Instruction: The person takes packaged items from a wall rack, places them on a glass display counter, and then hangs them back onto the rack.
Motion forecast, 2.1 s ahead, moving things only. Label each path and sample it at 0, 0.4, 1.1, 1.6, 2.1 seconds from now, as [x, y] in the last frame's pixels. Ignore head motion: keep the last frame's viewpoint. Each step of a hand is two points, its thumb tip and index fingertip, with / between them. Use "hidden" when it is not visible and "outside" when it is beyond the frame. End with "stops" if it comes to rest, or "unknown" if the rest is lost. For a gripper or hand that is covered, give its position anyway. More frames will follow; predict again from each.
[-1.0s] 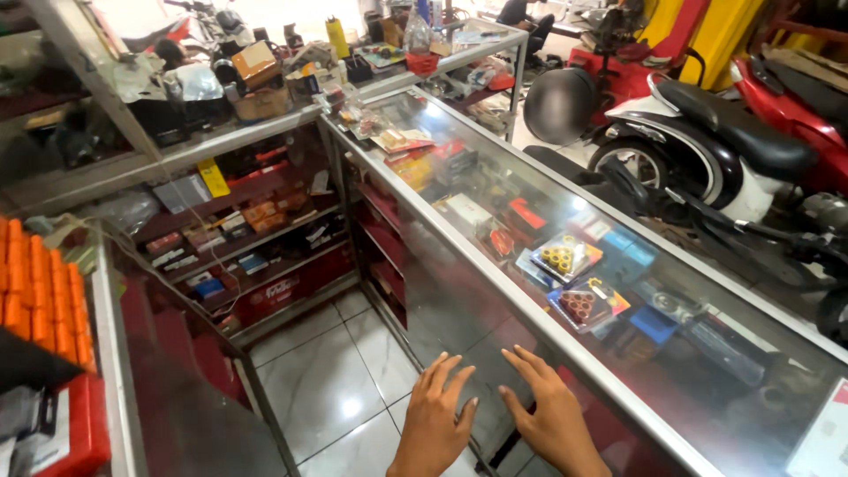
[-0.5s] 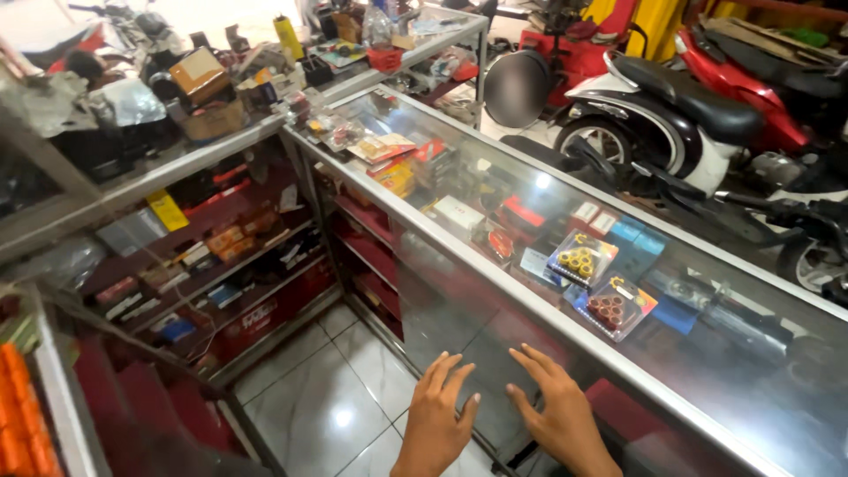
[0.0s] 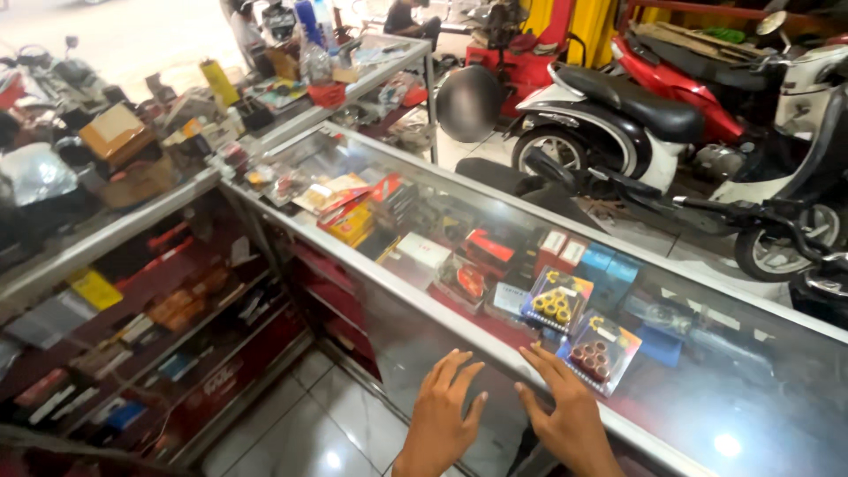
blister packs of yellow rollers: [556, 301] [556, 301] [512, 300] [512, 299] [502, 298]
left hand: [483, 396]/[480, 364] [485, 327]/[488, 299] [485, 271]/[481, 255] [491, 251]/[493, 246] [492, 247]/[493, 251]
right hand: [518, 389]/[524, 350] [518, 331]/[529, 302] [492, 273]/[516, 266] [495, 264]/[525, 246] [494, 251]/[499, 238]

